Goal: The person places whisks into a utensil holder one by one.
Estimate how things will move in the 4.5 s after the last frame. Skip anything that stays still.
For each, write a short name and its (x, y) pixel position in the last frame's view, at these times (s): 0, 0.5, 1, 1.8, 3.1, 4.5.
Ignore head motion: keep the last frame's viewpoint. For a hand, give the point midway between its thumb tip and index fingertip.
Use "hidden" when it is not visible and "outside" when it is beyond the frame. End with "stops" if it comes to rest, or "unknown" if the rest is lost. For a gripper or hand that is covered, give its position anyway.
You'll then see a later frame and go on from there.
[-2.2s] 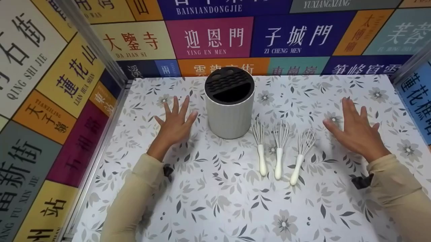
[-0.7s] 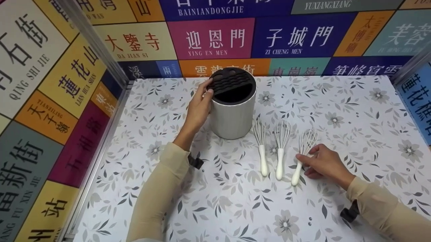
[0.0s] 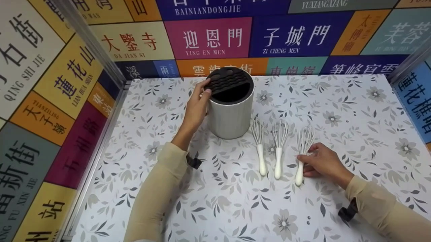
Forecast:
white wire whisk: (302, 155) (302, 150) (301, 140) (293, 125) (276, 97) (252, 56)
right hand: (305, 151) (305, 145) (306, 135) (296, 119) (278, 93) (254, 53)

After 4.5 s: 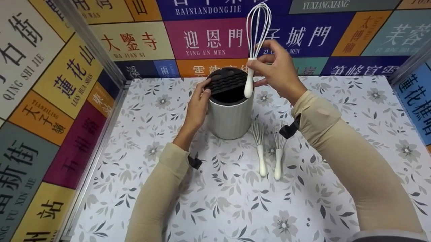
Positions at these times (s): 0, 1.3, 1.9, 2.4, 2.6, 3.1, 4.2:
white wire whisk: (253, 56) (249, 67) (249, 75) (248, 78) (248, 79) (244, 84) (243, 87)
right hand: (255, 53) (251, 66) (251, 66) (251, 66) (251, 66) (252, 66) (269, 67)

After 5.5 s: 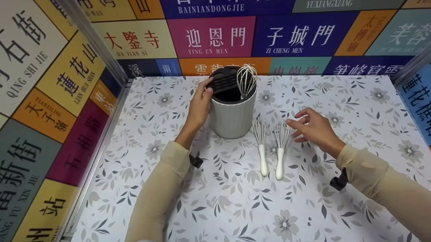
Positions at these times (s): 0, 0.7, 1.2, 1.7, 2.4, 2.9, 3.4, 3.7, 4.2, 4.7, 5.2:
white wire whisk: (280, 149) (280, 149) (280, 149) (281, 149) (281, 150) (281, 148) (279, 139) (278, 132) (276, 113) (270, 100) (263, 86)
right hand: (294, 115) (290, 135) (286, 142) (284, 147) (283, 148) (284, 147) (282, 137) (281, 129) (278, 112) (272, 100) (264, 87)

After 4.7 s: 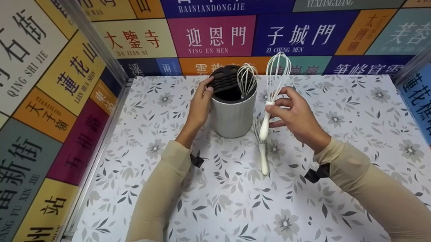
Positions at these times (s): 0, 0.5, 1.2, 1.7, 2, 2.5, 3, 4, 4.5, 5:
white wire whisk: (271, 99) (263, 85) (239, 70) (231, 69) (227, 73) (225, 80) (223, 88) stops
right hand: (273, 99) (264, 86) (240, 71) (233, 68) (230, 70) (228, 71) (229, 71) (287, 75) (278, 117) (267, 136)

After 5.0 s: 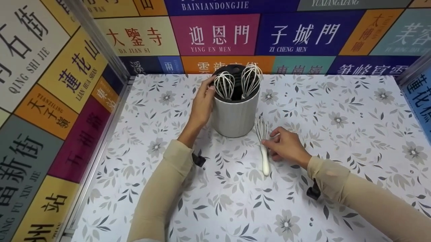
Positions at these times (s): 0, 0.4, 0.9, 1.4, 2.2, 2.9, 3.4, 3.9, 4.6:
white wire whisk: (263, 145) (263, 146) (265, 146) (267, 139) (270, 117) (265, 90) (252, 69) (239, 69) (237, 80)
right hand: (270, 136) (267, 139) (268, 140) (271, 133) (275, 110) (269, 84) (257, 64) (245, 65) (244, 76)

